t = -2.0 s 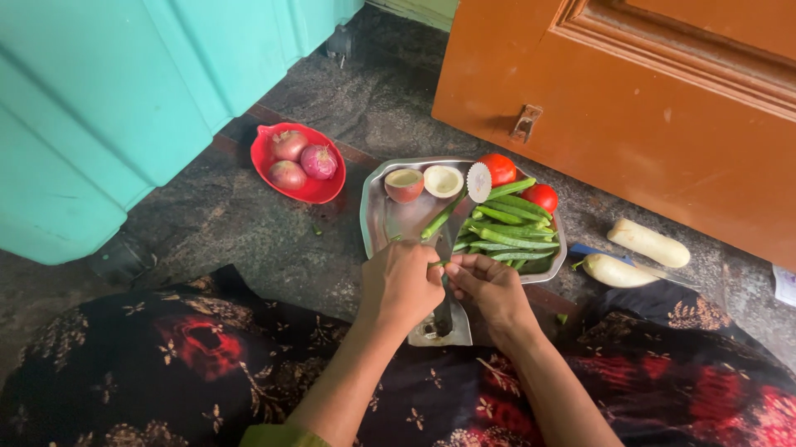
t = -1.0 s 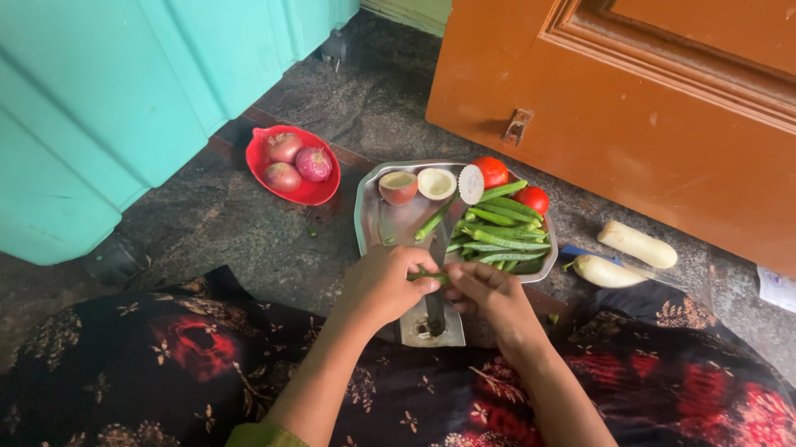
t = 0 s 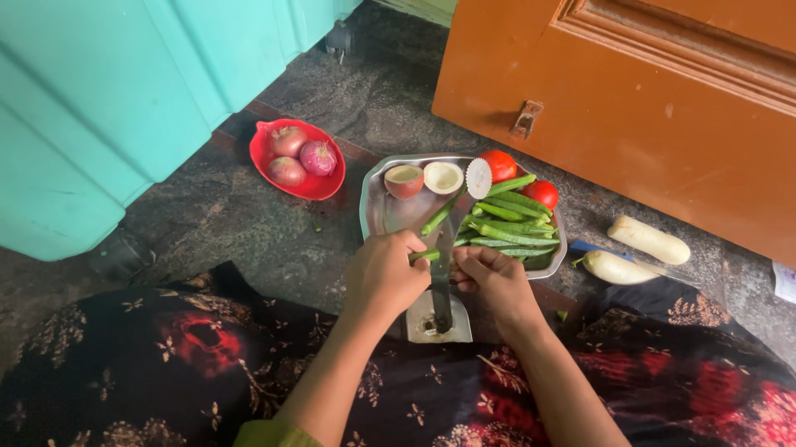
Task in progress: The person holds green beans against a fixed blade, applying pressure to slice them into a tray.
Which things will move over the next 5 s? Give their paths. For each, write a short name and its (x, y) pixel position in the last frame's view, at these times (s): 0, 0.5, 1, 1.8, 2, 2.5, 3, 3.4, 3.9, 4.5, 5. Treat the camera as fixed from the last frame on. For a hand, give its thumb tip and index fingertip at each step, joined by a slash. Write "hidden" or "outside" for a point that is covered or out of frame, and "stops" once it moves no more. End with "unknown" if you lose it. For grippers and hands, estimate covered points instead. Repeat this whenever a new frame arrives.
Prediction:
green okra pods (bunch): (423, 256) (439, 265) (437, 261) (440, 262) (442, 268) (442, 264) (440, 263) (441, 265) (440, 264) (434, 258) (424, 248)
left hand: (422, 263)/(419, 252) (444, 268)/(439, 259) (440, 265)/(438, 257) (437, 266)/(435, 254) (439, 276)/(434, 265) (443, 266)/(438, 261) (442, 268)/(441, 261) (446, 269)/(444, 262) (443, 267)/(440, 258) (439, 261)/(435, 251) (426, 249)/(424, 237)

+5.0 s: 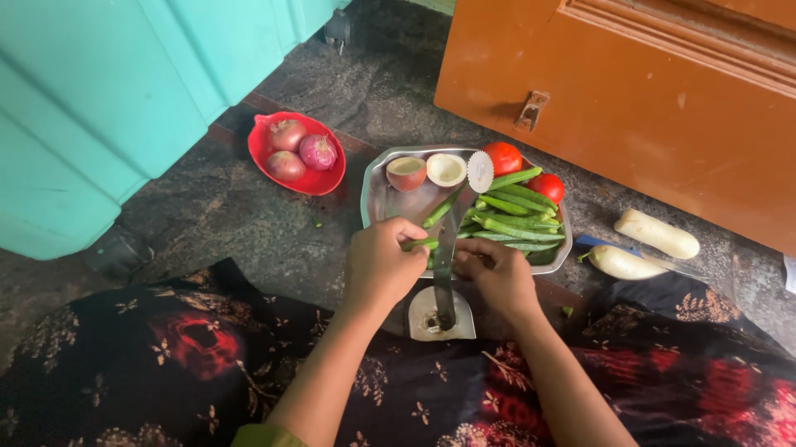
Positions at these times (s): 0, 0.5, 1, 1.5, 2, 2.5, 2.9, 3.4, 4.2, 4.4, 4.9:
green okra pods (bunch): (420, 245) (434, 261) (438, 263) (431, 252) (435, 260) (433, 257) (424, 248) (433, 259) (423, 248) (417, 243) (430, 264)
left hand: (422, 246)/(421, 233) (440, 263)/(433, 254) (443, 268)/(437, 258) (433, 252)/(428, 245) (441, 264)/(440, 252) (438, 259)/(433, 249) (425, 251)/(419, 242) (442, 263)/(438, 256) (423, 250)/(418, 239) (418, 244)/(417, 231) (442, 268)/(437, 260)
right hand: (461, 255)/(457, 245) (460, 261)/(450, 255) (455, 266)/(448, 261) (452, 259)/(449, 253) (470, 251)/(463, 247) (450, 260)/(447, 256) (455, 255)/(451, 248) (460, 252)/(448, 256) (450, 258)/(447, 253) (466, 250)/(457, 245) (453, 265)/(444, 260)

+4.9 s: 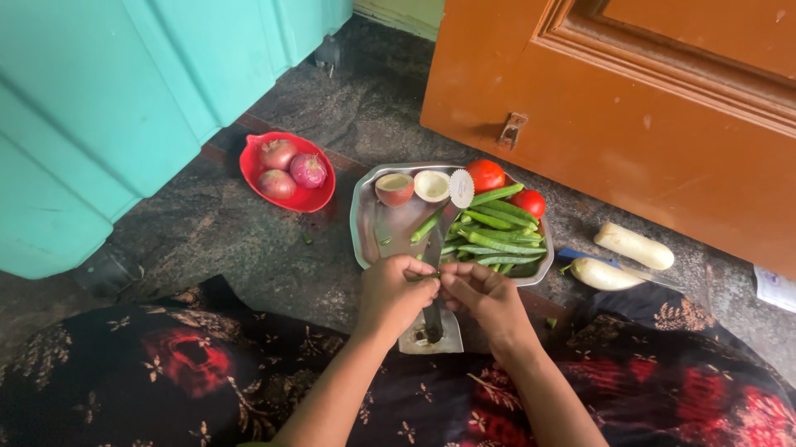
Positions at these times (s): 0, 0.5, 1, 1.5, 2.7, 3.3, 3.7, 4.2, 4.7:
green okra pods (bunch): (427, 276) (423, 267) (428, 259) (428, 270) (441, 270) (433, 266) (425, 253) (434, 262) (435, 268)
left hand: (438, 279)/(433, 272) (432, 268)/(426, 259) (433, 260)/(428, 254) (437, 272)/(433, 270) (441, 266)/(437, 265) (435, 264)/(426, 261) (427, 252)/(418, 252) (432, 262)/(422, 252) (433, 268)/(425, 263)
right hand: (449, 276)/(440, 271) (443, 270)/(442, 262) (457, 264)/(452, 254) (450, 270)/(445, 263) (461, 259)/(453, 254) (445, 269)/(444, 262) (444, 261)/(443, 251) (458, 257)/(452, 247) (445, 272)/(441, 264)

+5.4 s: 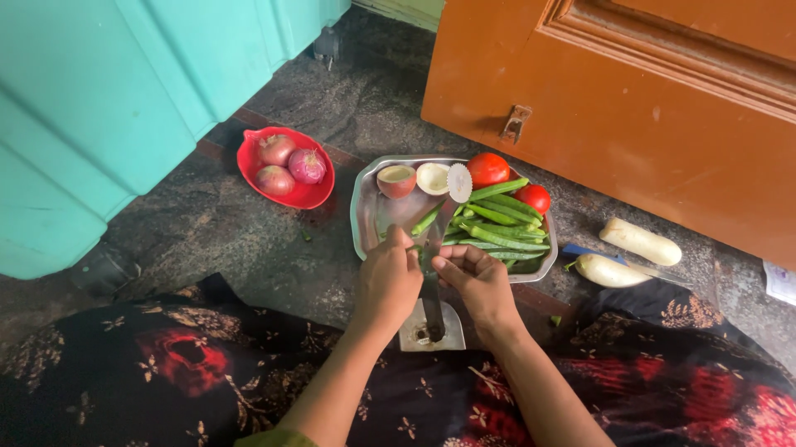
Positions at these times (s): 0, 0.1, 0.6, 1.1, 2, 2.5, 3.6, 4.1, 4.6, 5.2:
green okra pods (bunch): (417, 248) (414, 251) (425, 267) (428, 269) (414, 258) (421, 268) (426, 269) (422, 261) (420, 258) (426, 265)
left hand: (414, 249)/(405, 241) (407, 253)/(405, 244) (422, 268)/(415, 262) (429, 270)/(421, 262) (422, 259)/(416, 253) (430, 271)/(427, 264) (428, 268)/(425, 263) (425, 261)/(423, 255) (422, 256)/(421, 249) (430, 266)/(429, 259)
right hand: (439, 263)/(438, 256) (445, 259)/(440, 252) (442, 266)/(435, 260) (441, 271)/(436, 264) (451, 258)/(444, 247) (441, 275)/(435, 267) (455, 261)/(443, 254) (441, 266)/(440, 255) (454, 255)/(446, 246) (441, 266)/(438, 263)

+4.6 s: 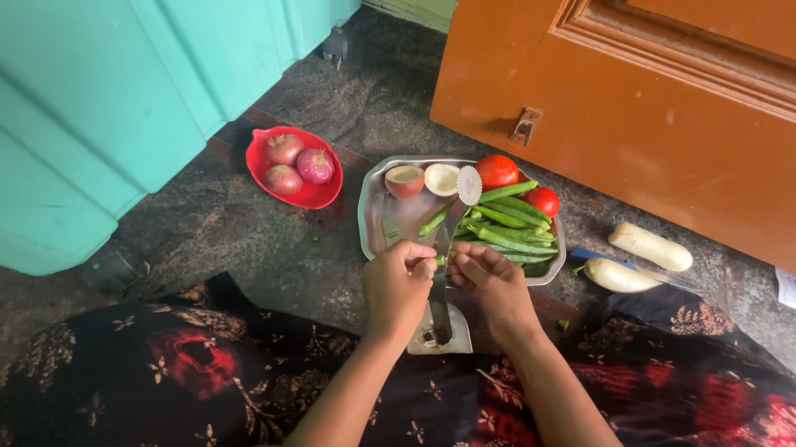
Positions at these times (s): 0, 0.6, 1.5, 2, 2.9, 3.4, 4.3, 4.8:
green okra pods (bunch): (432, 261) (437, 268) (323, 229) (322, 239) stops
green okra pods (bunch): hidden hidden hidden hidden (441, 259) (435, 260) (440, 261) (424, 246)
left hand: (432, 259)/(431, 251) (440, 269)/(439, 261) (332, 246)/(325, 217) (388, 234)/(379, 213) (460, 267)/(443, 249) (443, 264)/(435, 255) (440, 266)/(432, 269) (426, 250)/(418, 249)
right hand: (464, 258)/(456, 248) (452, 268)/(448, 266) (478, 261)/(472, 247) (492, 238)/(480, 217) (469, 257)/(462, 258) (455, 267)/(451, 261) (454, 266)/(446, 262) (452, 256)/(445, 252)

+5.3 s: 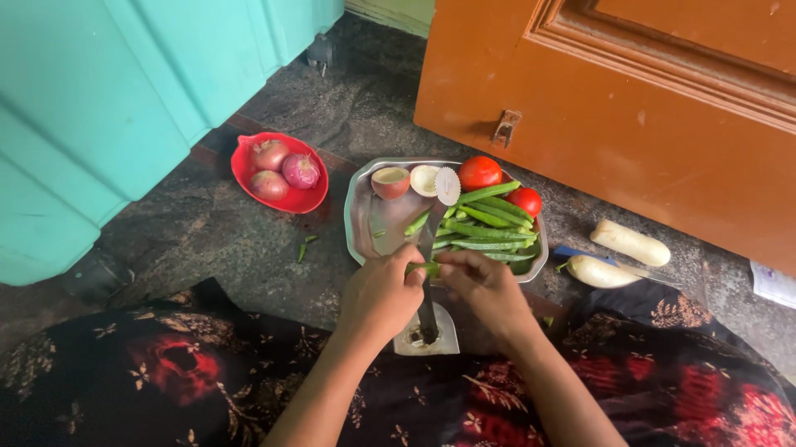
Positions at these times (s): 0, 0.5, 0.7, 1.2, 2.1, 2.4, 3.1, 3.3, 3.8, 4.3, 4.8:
green okra pods (bunch): (422, 268) (416, 267) (418, 262) (397, 250) (418, 279) (415, 270) (416, 270) (418, 276) (422, 268) (409, 261) (423, 274)
left hand: (420, 273)/(415, 264) (419, 272)/(413, 267) (418, 265)/(410, 263) (391, 255)/(386, 251) (428, 280)/(421, 272) (421, 275)/(414, 267) (420, 269)/(414, 260) (423, 278)/(417, 270) (422, 274)/(418, 267) (413, 265)/(406, 257) (426, 276)/(420, 272)
right hand: (447, 273)/(442, 263) (432, 270)/(432, 265) (432, 267)/(432, 261) (431, 261)/(429, 256) (443, 277)/(436, 271) (435, 272)/(433, 266) (452, 262)/(444, 251) (451, 265)/(438, 261) (434, 272)/(430, 266) (456, 265)/(447, 252) (438, 280)/(432, 271)

